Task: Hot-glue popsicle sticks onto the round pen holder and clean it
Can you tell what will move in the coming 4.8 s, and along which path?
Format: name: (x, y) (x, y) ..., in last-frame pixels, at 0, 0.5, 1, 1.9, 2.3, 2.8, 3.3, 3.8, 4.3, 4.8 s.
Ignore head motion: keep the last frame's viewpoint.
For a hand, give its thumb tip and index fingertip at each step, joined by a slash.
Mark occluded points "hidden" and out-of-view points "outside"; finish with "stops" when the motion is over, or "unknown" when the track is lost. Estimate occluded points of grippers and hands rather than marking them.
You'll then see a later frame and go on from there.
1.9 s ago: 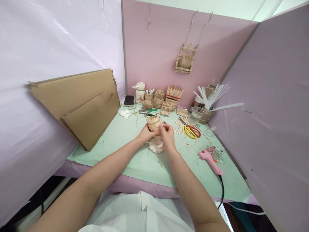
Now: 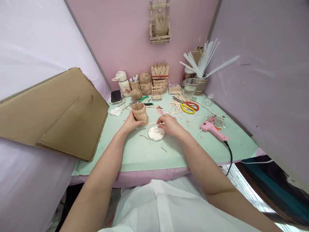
round popsicle-stick pen holder: (140, 113) (140, 112) (140, 112) (140, 112) (140, 112) (140, 112) (140, 112) (140, 113) (135, 110) (133, 109)
left hand: (146, 122)/(140, 108) (125, 109)/(122, 105) (120, 109)/(123, 108) (152, 123)/(154, 123) (152, 123)/(154, 123) (151, 123)/(153, 122) (149, 123)/(152, 121) (141, 116)/(130, 105) (142, 116)/(125, 105) (141, 116)/(125, 104)
right hand: (160, 125)/(158, 125) (160, 128)/(158, 130) (164, 116)/(163, 117) (156, 127)/(155, 130) (155, 127)/(154, 129) (157, 125)/(155, 126) (158, 124)/(156, 126) (162, 115)/(162, 116) (157, 120)/(155, 122) (155, 122)/(154, 124)

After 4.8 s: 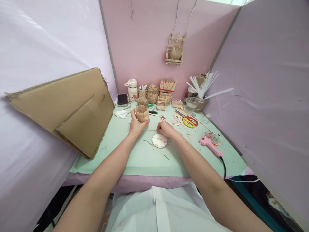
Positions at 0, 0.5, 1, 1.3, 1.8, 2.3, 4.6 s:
round popsicle-stick pen holder: (142, 115) (147, 119) stops
wooden popsicle stick: (154, 131) (177, 132) (169, 136) (167, 133) (156, 121) (146, 121) (139, 113)
left hand: (148, 122)/(135, 109) (152, 126)/(141, 111) (164, 133)/(165, 128) (164, 134)/(164, 135) (152, 124)/(155, 123) (147, 121)/(146, 119) (136, 113)/(139, 113)
right hand: (159, 130)/(158, 131) (179, 133)/(178, 135) (177, 138)/(176, 142) (174, 135)/(172, 138) (185, 134)/(180, 132) (201, 112)/(205, 116) (192, 119)/(192, 119)

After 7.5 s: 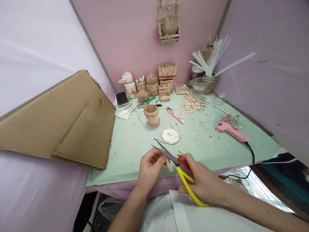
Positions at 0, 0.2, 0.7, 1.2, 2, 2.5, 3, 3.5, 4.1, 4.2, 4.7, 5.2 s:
scissors with yellow and red handles: (179, 165) (180, 165) (184, 167) (190, 169) (187, 165) (189, 166) (190, 168) (191, 167) (192, 168) (193, 169) (197, 161) (193, 167)
wooden popsicle stick: (168, 164) (169, 165) (169, 167) (167, 162) (167, 153) (170, 155) (171, 157) (169, 154) (170, 156) (171, 156) (172, 158) (169, 154)
left hand: (166, 155)/(166, 154) (167, 156)/(168, 155) (168, 157)/(168, 157) (169, 158)/(171, 162) (170, 154)/(171, 157) (173, 155)/(174, 157) (172, 156)/(174, 159) (171, 156)/(172, 159) (173, 157)/(174, 161) (173, 158)/(174, 162) (173, 158)/(176, 160) (171, 157)/(173, 158)
right hand: (179, 188)/(184, 169) (178, 180)/(186, 170) (182, 173)/(190, 174) (190, 177)/(198, 176) (186, 180)/(190, 166) (187, 176)/(196, 172) (190, 176)/(198, 175) (193, 186)/(201, 173) (192, 179)/(200, 174) (193, 178)/(202, 176) (197, 171)/(207, 172) (195, 186)/(200, 171)

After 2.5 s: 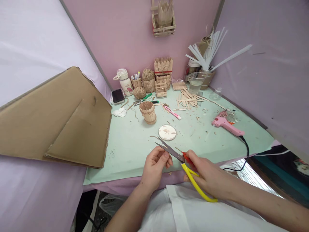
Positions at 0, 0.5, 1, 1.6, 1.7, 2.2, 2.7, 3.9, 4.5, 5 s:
scissors with yellow and red handles: (184, 162) (186, 163) (186, 162) (187, 164) (188, 165) (192, 157) (189, 163) (190, 165) stops
right hand: (182, 171)/(191, 168) (186, 171)/(193, 170) (188, 181)/(196, 168) (188, 174)/(195, 169) (188, 173)/(197, 171) (192, 167)/(202, 167) (191, 181)/(196, 166) (192, 173)/(197, 171) (199, 183)/(197, 170) (197, 182)/(198, 172)

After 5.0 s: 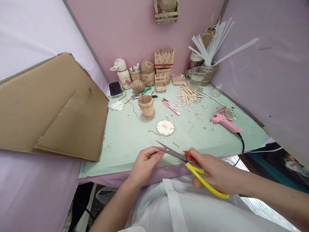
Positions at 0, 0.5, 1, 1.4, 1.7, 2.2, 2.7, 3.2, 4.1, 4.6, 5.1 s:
scissors with yellow and red handles: (188, 161) (188, 162) (189, 164) (191, 166) (190, 156) (188, 162) (189, 160) (182, 156) (173, 157) (167, 155) (167, 156)
wooden popsicle stick: (163, 150) (164, 151) (163, 153) (163, 156) (163, 151) (160, 154) (162, 154) (160, 143) (154, 147) (148, 148) (147, 149)
left hand: (163, 151)/(166, 151) (164, 153)/(166, 154) (164, 154)/(167, 155) (165, 157)/(167, 159) (162, 151)/(166, 151) (162, 158)/(166, 156) (162, 155)/(165, 156) (160, 144)/(162, 148) (156, 147)/(158, 152) (152, 146)/(155, 150) (152, 147)/(154, 151)
right hand: (193, 176)/(194, 167) (195, 180)/(197, 168) (191, 170)/(198, 170) (194, 170)/(201, 171) (192, 166)/(201, 165) (193, 178)/(192, 165) (193, 172)/(196, 164) (185, 175)/(191, 163) (173, 176)/(182, 172) (166, 173)/(180, 169) (166, 175)/(179, 170)

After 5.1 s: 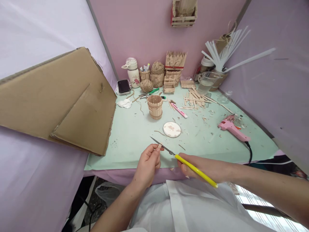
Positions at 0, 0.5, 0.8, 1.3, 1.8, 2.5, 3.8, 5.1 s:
scissors with yellow and red handles: (177, 156) (173, 156) (169, 154) (167, 153) (183, 140) (175, 131) (167, 144) (170, 151)
wooden popsicle stick: (159, 147) (156, 147) (153, 147) (147, 146) (147, 129) stops
short popsicle stick piece: hidden hidden hidden hidden (187, 157) (181, 144) (149, 129) (154, 139)
left hand: (161, 146)/(162, 151) (158, 146)/(159, 152) (155, 146)/(156, 152) (147, 144)/(150, 149) (142, 124)/(144, 123) (123, 98)/(124, 97) (149, 131)/(148, 129) (155, 138)/(153, 138)
right hand: (176, 175)/(188, 172) (170, 166)/(182, 169) (165, 167)/(178, 169) (164, 161)/(178, 164) (181, 148)/(189, 155) (178, 133)/(180, 145) (162, 156)/(168, 152) (167, 163)/(174, 155)

